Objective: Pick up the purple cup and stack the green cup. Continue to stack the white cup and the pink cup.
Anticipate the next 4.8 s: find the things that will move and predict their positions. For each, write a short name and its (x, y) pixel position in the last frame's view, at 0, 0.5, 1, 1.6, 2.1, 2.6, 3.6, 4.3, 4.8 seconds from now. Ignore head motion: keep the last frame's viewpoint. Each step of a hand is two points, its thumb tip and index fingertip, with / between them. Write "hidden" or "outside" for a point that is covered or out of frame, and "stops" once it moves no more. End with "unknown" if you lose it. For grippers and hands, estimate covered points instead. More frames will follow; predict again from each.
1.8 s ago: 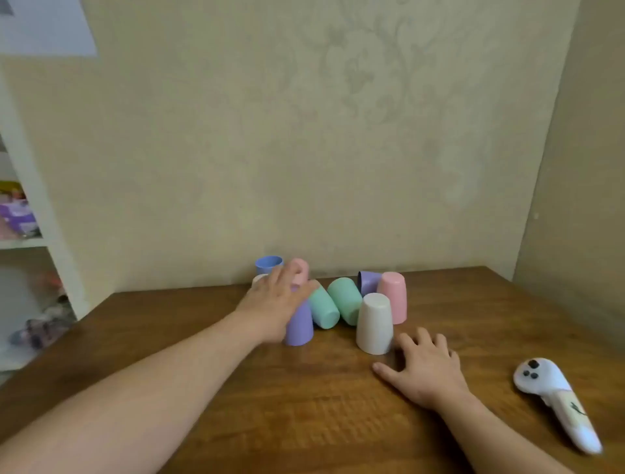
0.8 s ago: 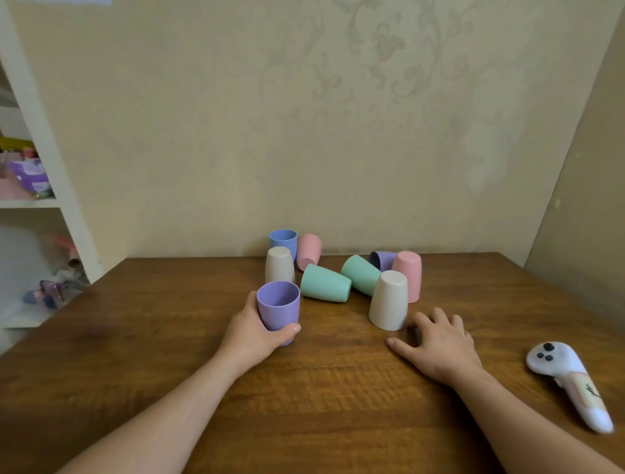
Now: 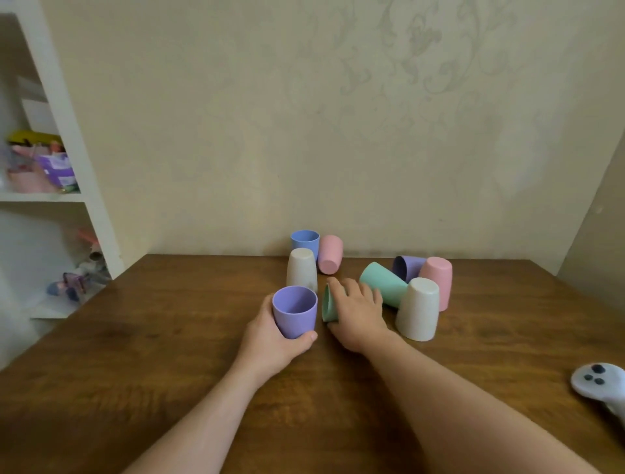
purple plastic cup: (295, 314) (300, 316) (299, 327) (318, 324) (290, 323) (309, 338) (339, 334) (336, 319) (351, 320)
green plastic cup: (332, 304) (352, 260) (305, 289) (317, 293) (288, 291) (303, 292) (332, 294) (335, 295) (350, 297)
green plastic cup: (384, 283) (384, 283) (384, 283) (384, 283) (352, 292) (356, 300) (334, 265) (336, 266) (352, 268)
white plastic cup: (418, 309) (418, 309) (418, 309) (418, 309) (418, 309) (418, 309) (418, 309) (399, 312) (431, 247)
left hand: (316, 335)/(288, 293) (319, 329)/(293, 289) (322, 336)/(301, 300) (339, 337)/(314, 295) (314, 325)/(274, 278) (328, 309)/(304, 278) (360, 305)/(335, 276) (363, 320)/(333, 289) (376, 333)/(344, 297)
right hand: (332, 323)/(332, 278) (334, 251)/(363, 233) (290, 306)/(308, 270) (367, 276)/(361, 241) (344, 305)/(369, 262) (340, 314)/(379, 267) (383, 287)/(368, 234) (388, 334)/(403, 299) (401, 240)/(421, 237)

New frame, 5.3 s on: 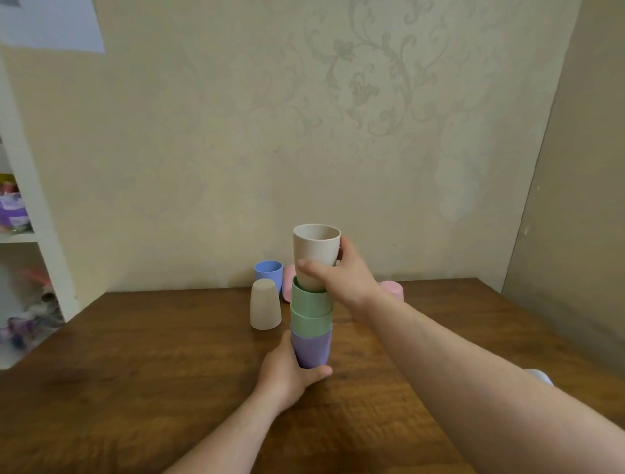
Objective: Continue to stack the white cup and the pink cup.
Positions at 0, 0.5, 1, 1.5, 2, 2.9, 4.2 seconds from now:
purple plastic cup: (311, 350) (313, 349) (323, 338) (336, 327) (335, 327) (330, 326) (331, 330)
green plastic cup: (311, 325) (311, 323) (324, 316) (337, 306) (334, 305) stops
green plastic cup: (311, 302) (306, 302) (324, 294) (337, 285) (334, 284) (329, 282) (337, 292)
white plastic cup: (316, 252) (311, 269) (324, 267) (338, 257) (335, 257) (332, 255) (341, 262)
white plastic cup: (265, 304) (265, 304) (265, 304) (265, 304) (272, 315) (268, 288) (341, 238)
left hand: (335, 363)/(304, 330) (336, 361)/(305, 329) (335, 375)/(314, 341) (259, 308)/(290, 297) (250, 329)/(264, 300) (280, 296)/(254, 280) (352, 275)/(322, 242)
right hand: (300, 264)/(317, 243) (295, 285)/(308, 264) (309, 345)/(326, 312) (319, 333)/(343, 302) (313, 336)/(341, 302) (313, 325)/(335, 295) (314, 328)/(334, 300)

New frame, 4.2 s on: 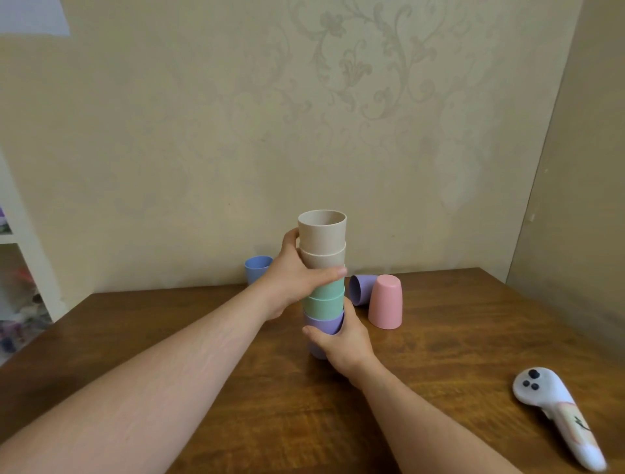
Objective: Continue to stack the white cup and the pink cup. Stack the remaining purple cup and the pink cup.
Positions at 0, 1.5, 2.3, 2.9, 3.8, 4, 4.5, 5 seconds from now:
purple plastic cup: (323, 330) (304, 345) (307, 345) (315, 325) (311, 332) (307, 326) stops
green plastic cup: (324, 307) (301, 307) (302, 306) (310, 290) (309, 297) (309, 298) (316, 302) (310, 299)
green plastic cup: (328, 289) (300, 289) (301, 287) (308, 273) (308, 279) (313, 278) (323, 283) (314, 279)
white plastic cup: (323, 261) (299, 266) (300, 265) (308, 251) (307, 257) (303, 254) (331, 263) (320, 255)
white plastic cup: (322, 234) (293, 235) (290, 239) (306, 224) (302, 228) (300, 226) (312, 221) (298, 220)
pink plastic cup: (386, 302) (358, 308) (292, 200) (307, 197) (305, 200) (303, 198) (321, 202) (295, 202)
purple plastic cup: (362, 289) (362, 289) (362, 289) (362, 289) (361, 299) (368, 286) (316, 133) (302, 158)
left hand: (343, 271)/(311, 236) (325, 315)/(290, 279) (326, 312)/(294, 274) (331, 296)/(304, 265) (334, 307)/(302, 269) (320, 250)/(271, 222) (340, 217)/(322, 213) (329, 224)/(301, 205)
right hand: (304, 328)/(326, 297) (340, 317)/(363, 297) (279, 221)/(302, 189) (372, 257)/(389, 248) (355, 322)/(375, 282) (356, 303)/(380, 266) (298, 144)/(331, 118) (286, 189)/(306, 163)

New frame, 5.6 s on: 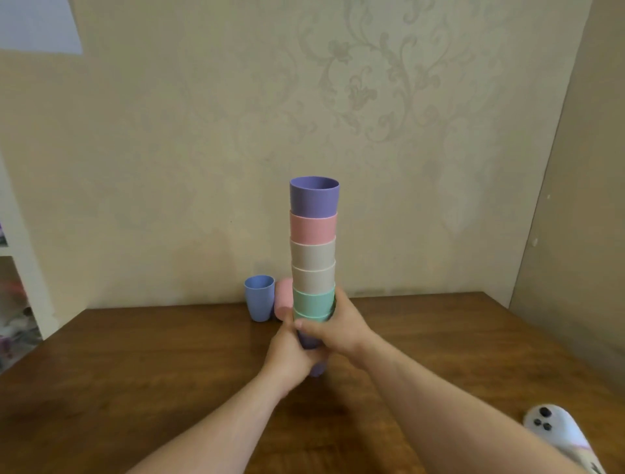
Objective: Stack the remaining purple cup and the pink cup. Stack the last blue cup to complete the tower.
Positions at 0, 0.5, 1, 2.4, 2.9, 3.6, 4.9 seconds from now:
purple plastic cup: (314, 356) (335, 347) (335, 348) (337, 350) (331, 355) (328, 348) (314, 351)
green plastic cup: (312, 322) (339, 314) (337, 314) (331, 322) (324, 326) (323, 321) (305, 324)
green plastic cup: (313, 304) (340, 295) (338, 295) (338, 296) (332, 301) (330, 297) (315, 299)
white plastic cup: (313, 281) (340, 272) (339, 273) (338, 278) (332, 281) (330, 277) (315, 280)
white plastic cup: (313, 256) (341, 248) (339, 249) (338, 254) (331, 257) (329, 254) (315, 256)
pink plastic cup: (313, 229) (342, 224) (340, 224) (339, 229) (332, 231) (330, 229) (315, 231)
purple plastic cup: (314, 197) (344, 194) (343, 194) (340, 197) (337, 204) (332, 201) (316, 201)
pink plastic cup: (283, 298) (291, 288) (299, 296) (264, 338) (331, 138) (332, 169) (316, 170)
blue plastic cup: (260, 298) (260, 298) (260, 298) (260, 298) (260, 298) (260, 298) (247, 166)
left hand: (329, 350)/(318, 308) (291, 328)/(305, 298) (302, 337)/(308, 319) (283, 337)/(260, 297) (343, 140)/(299, 98) (311, 192)/(294, 172) (262, 164)/(232, 147)
right hand: (292, 328)/(311, 290) (321, 325)/(339, 298) (321, 327)/(339, 299) (318, 306)/(338, 278) (311, 316)/(331, 284) (309, 311)/(329, 279) (295, 313)/(317, 288)

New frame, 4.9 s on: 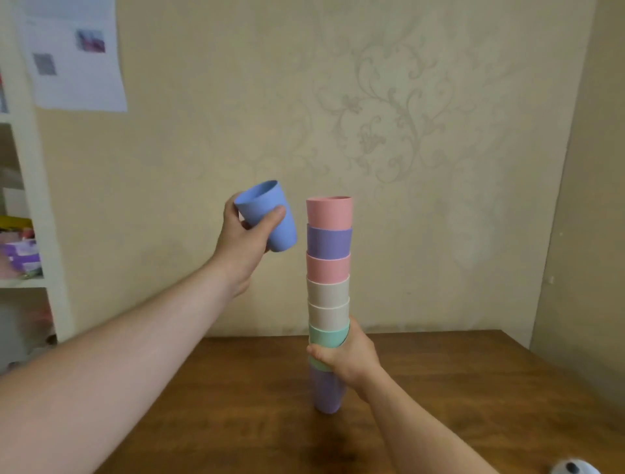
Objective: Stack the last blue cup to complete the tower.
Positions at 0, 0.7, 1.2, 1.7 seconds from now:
blue plastic cup: (268, 214) (335, 184) (327, 189) (326, 183)
left hand: (280, 211)/(254, 195) (354, 190)/(330, 184) (349, 201)/(322, 187) (337, 395)/(322, 350)
right hand: (308, 351)/(330, 326) (305, 361)/(327, 331) (305, 358)/(326, 329) (314, 412)/(328, 365)

